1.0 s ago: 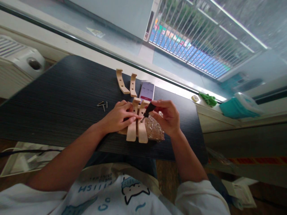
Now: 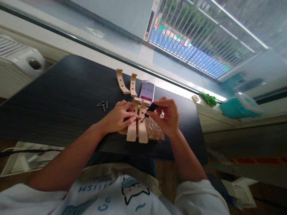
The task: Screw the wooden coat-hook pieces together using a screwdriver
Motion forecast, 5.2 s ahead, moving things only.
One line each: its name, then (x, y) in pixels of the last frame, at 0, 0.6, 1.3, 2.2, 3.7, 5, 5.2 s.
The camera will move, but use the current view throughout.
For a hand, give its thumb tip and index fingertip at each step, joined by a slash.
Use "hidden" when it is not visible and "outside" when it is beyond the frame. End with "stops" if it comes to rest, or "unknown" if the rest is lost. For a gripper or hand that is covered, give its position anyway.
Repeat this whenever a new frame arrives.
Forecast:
right hand: (147, 112)/(153, 104) (151, 112)/(153, 103) (153, 113)/(154, 104) (152, 114)/(151, 105) (149, 112)/(154, 104) (154, 115)/(149, 108) (153, 116)/(150, 108)

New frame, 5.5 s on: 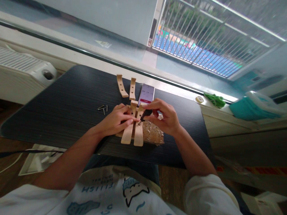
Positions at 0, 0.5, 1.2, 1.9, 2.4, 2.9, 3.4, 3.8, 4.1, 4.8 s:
left hand: (133, 120)/(135, 124) (132, 120)/(138, 122) stops
right hand: (143, 120)/(142, 109) (142, 116)/(143, 106) (147, 115)/(144, 107) (147, 114)/(144, 105) (145, 114)/(142, 106) (143, 117)/(145, 107) (143, 114)/(147, 107) (142, 114)/(146, 106) (148, 113)/(145, 105) (147, 115)/(146, 106)

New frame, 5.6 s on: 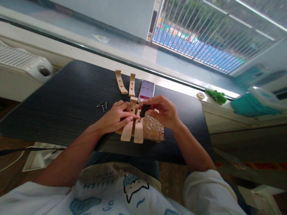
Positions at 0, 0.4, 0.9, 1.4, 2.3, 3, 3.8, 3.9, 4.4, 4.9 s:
right hand: (147, 114)/(142, 103) (144, 113)/(144, 102) (142, 113)/(147, 102) (141, 112)/(146, 101) (148, 112)/(144, 103) (146, 112)/(140, 104) (143, 114)/(143, 105) (142, 114)/(144, 105) stops

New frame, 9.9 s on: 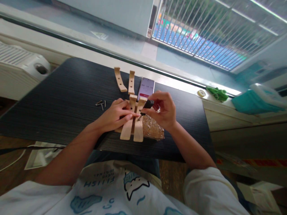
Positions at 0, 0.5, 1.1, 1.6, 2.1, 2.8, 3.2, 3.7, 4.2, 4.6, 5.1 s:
right hand: (140, 110)/(147, 99) (147, 110)/(144, 102) (145, 112)/(142, 101) (141, 112)/(145, 101) (140, 112)/(146, 101) (140, 111)/(148, 101) (146, 110)/(145, 103) (146, 110)/(143, 98) (146, 110)/(138, 103) (143, 112)/(138, 104) (142, 112)/(141, 102)

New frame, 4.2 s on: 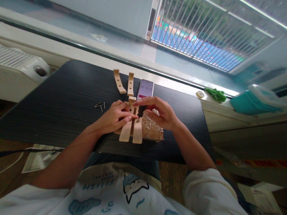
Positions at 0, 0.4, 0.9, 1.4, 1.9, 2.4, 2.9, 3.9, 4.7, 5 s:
right hand: (144, 112)/(136, 105) (142, 113)/(136, 106) (141, 114)/(140, 104) (139, 114)/(142, 102) (138, 112)/(145, 103) (140, 114)/(144, 104) (146, 112)/(144, 105) (141, 115)/(143, 104) (139, 114)/(147, 105) (138, 114)/(147, 105)

